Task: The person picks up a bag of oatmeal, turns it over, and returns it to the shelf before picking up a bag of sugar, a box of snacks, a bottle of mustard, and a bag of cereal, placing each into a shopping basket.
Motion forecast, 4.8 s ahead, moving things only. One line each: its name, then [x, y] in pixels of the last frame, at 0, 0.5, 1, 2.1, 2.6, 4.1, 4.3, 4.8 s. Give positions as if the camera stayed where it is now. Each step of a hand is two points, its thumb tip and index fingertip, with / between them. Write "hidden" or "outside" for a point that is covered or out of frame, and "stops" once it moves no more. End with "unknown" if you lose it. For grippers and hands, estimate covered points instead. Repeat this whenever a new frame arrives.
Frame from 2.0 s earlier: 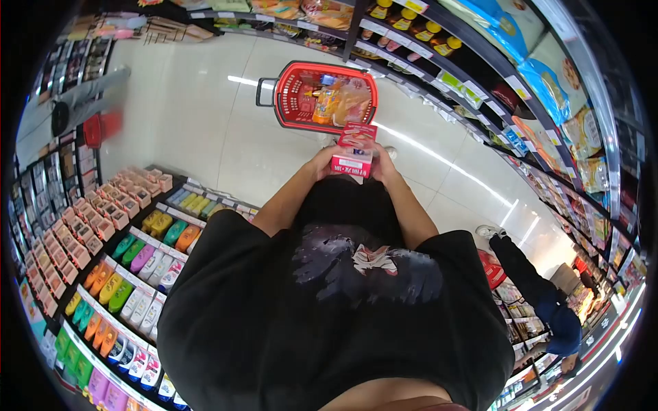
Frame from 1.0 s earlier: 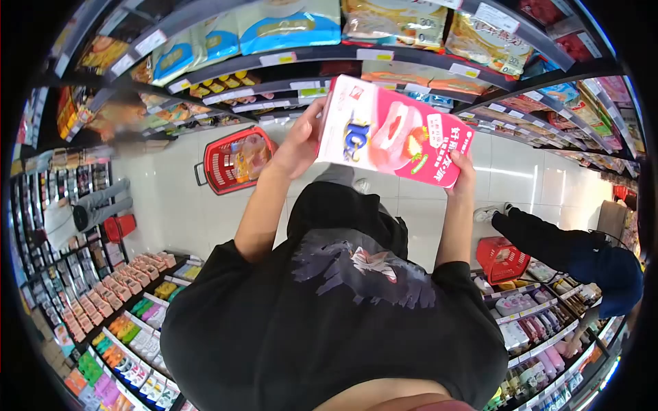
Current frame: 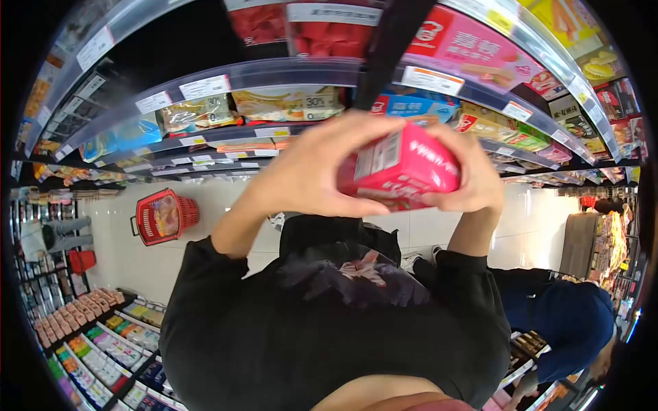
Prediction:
pink strawberry pie box: [399, 167] [464, 136] [536, 150] [539, 92] [538, 96] hidden hidden hidden
left hand: [370, 201]/[387, 118] [408, 140]/[384, 114] [513, 160]/[514, 118] [529, 108]/[526, 84] [524, 112]/[526, 90] [178, 290]/[179, 288] [151, 268]/[146, 264] [155, 296]/[157, 298]
right hand: [434, 200]/[423, 141] [546, 192]/[511, 138] [557, 177]/[559, 159] [565, 118]/[582, 120] [550, 114]/[577, 110] [339, 213]/[351, 206] [274, 203]/[284, 199] [179, 213]/[185, 212]

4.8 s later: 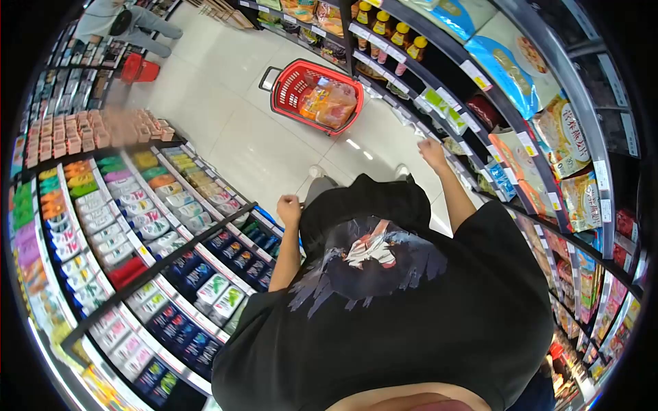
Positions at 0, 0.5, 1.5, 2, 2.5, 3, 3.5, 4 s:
orange pack of small buns: [314, 101] [314, 101] [314, 101] [318, 100] [293, 86] [287, 85] [288, 83] [294, 91]
clear bag of bread: [336, 106] [336, 106] [336, 106] [333, 99] [330, 101] [309, 92] [306, 90] [310, 85]
left hand: [293, 196]/[292, 198] [245, 161]/[245, 162] [292, 102]/[287, 99] [318, 110]/[311, 100] [294, 92]/[286, 89] [289, 92]/[282, 86] [288, 92]/[280, 85] [292, 99]/[283, 93]
right hand: [419, 145]/[422, 148] [383, 204]/[385, 208] [303, 103]/[307, 105] [329, 104]/[346, 99] [335, 105]/[353, 107] [305, 101]/[309, 100] [306, 105]/[311, 104] [345, 111]/[349, 109]

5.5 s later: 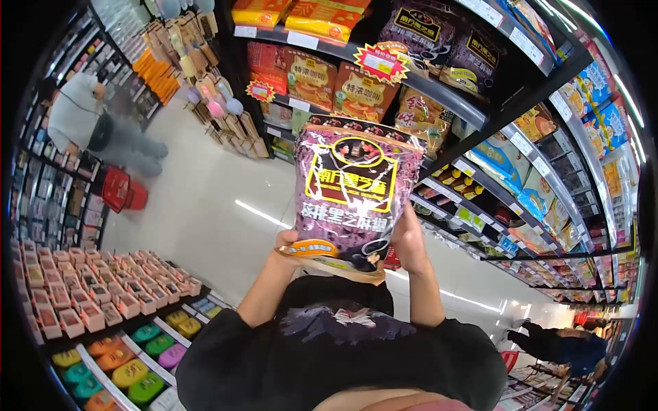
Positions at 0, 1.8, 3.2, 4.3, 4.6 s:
red shopping basket: [392, 259] [392, 259] [392, 259] [384, 232] [389, 237]
orange pack of small buns: hidden [401, 177] [349, 229] [331, 246] [331, 246]
left hand: [297, 234]/[331, 210] [445, 117]/[444, 97] [359, 233]/[347, 231] [344, 225]/[331, 219] [343, 228]/[335, 227]
right hand: [414, 228]/[395, 191] [472, 93]/[492, 93] [348, 240]/[355, 235] [367, 260]/[370, 255] [372, 256]/[374, 255]

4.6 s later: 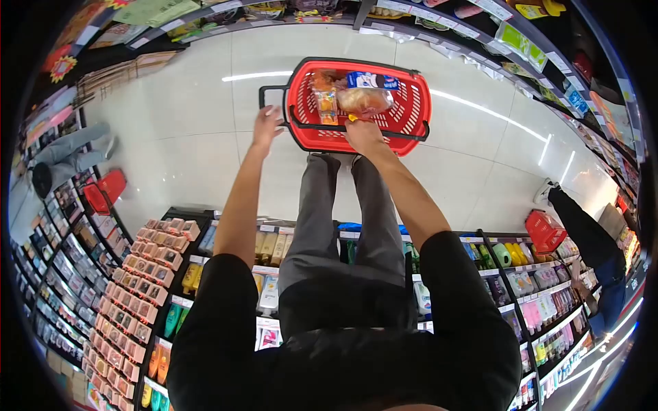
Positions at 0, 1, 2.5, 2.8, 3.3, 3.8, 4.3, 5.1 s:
red shopping basket: [358, 106] [420, 157] [574, 181] [578, 183] [592, 182] [570, 156] [547, 138] [547, 138]
orange pack of small buns: [326, 100] [326, 100] [326, 100] [326, 100] [326, 100] [326, 100] [536, 136] [594, 200]
left hand: [276, 109]/[269, 106] [443, 173]/[433, 183] [593, 175]/[581, 176] [594, 176]/[587, 179] [607, 179]/[605, 186] [571, 160]/[565, 160] [546, 154]/[539, 146] [595, 200]/[590, 185]
right hand: [347, 134]/[352, 128] [444, 227]/[445, 223] [573, 232]/[569, 232] [585, 234]/[582, 235] [597, 214]/[594, 213] [585, 191]/[583, 191] [539, 153]/[541, 145] [602, 207]/[598, 195]

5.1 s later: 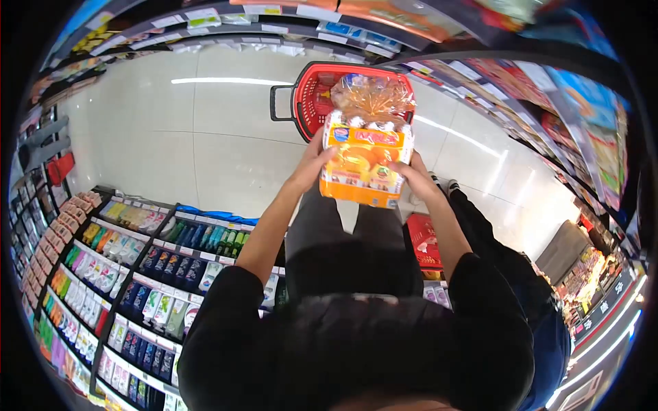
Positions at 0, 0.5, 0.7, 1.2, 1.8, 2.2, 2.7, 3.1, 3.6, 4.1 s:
orange pack of small buns: [366, 154] [518, 299] [541, 285] [567, 198] [572, 148] [556, 132] [539, 116] hidden hidden hidden
left hand: [337, 148]/[331, 125] [476, 222]/[465, 209] [516, 224]/[501, 201] [550, 157]/[537, 132] [551, 130]/[547, 118] [540, 124]/[539, 110] [534, 132]/[529, 115] [403, 150]/[400, 151] [295, 176]/[296, 174] [313, 162]/[308, 149]
right hand: [391, 165]/[389, 147] [506, 228]/[497, 210] [527, 225]/[514, 214] [556, 174]/[544, 171] [577, 152]/[573, 143] [568, 136]/[564, 134] [556, 140]/[547, 132] [488, 156]/[487, 159] [448, 170]/[451, 169] [443, 165]/[443, 166]

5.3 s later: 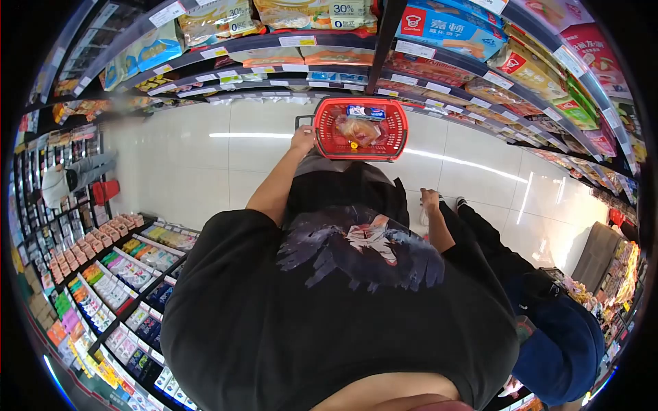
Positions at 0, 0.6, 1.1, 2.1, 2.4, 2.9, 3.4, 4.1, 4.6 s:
left hand: [314, 134]/[312, 129] [319, 130]/[317, 126] [367, 92]/[365, 90] [423, 99]/[421, 99] [451, 100]/[448, 103] [474, 110]/[471, 112] [529, 142]/[525, 140] [545, 167]/[542, 168] [535, 188]/[532, 188]
right hand: [420, 188]/[421, 192] [426, 179]/[425, 186] [451, 171]/[450, 176] [478, 181]/[474, 185] [511, 163]/[507, 166] [531, 169]/[528, 172] [553, 183]/[550, 189] [564, 201]/[561, 204] [571, 186]/[569, 188]

